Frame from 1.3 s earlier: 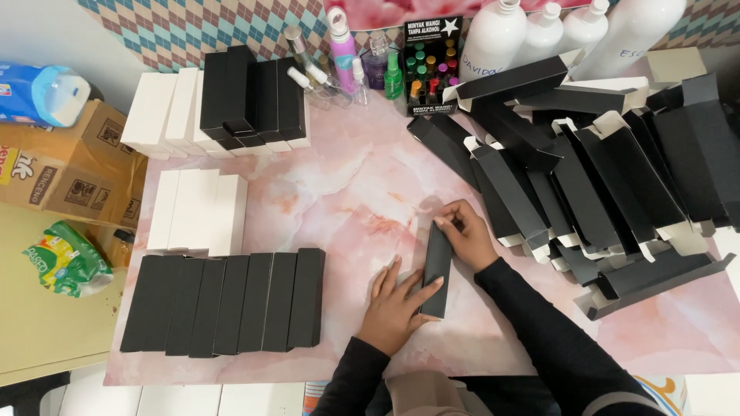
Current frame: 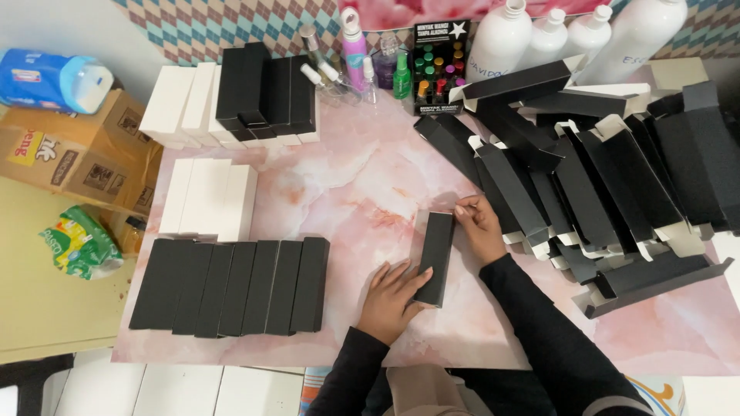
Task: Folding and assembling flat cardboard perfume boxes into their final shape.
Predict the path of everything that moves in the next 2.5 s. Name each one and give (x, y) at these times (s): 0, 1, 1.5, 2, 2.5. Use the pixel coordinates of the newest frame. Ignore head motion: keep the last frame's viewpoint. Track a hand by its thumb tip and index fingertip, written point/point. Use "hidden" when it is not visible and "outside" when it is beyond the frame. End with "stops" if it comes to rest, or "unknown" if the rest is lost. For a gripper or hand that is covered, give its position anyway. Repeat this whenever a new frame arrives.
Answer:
long black perfume box: (434, 259) (431, 265) (298, 275) (130, 289) (128, 278)
left hand: (429, 302)/(431, 271) (429, 316)/(430, 289) (291, 334)/(272, 323) (137, 335)/(93, 339) (128, 325)/(95, 325)
right hand: (457, 207)/(457, 208) (444, 224)/(451, 216) (324, 238)/(327, 226) (160, 255)/(149, 242) (158, 249)/(144, 236)

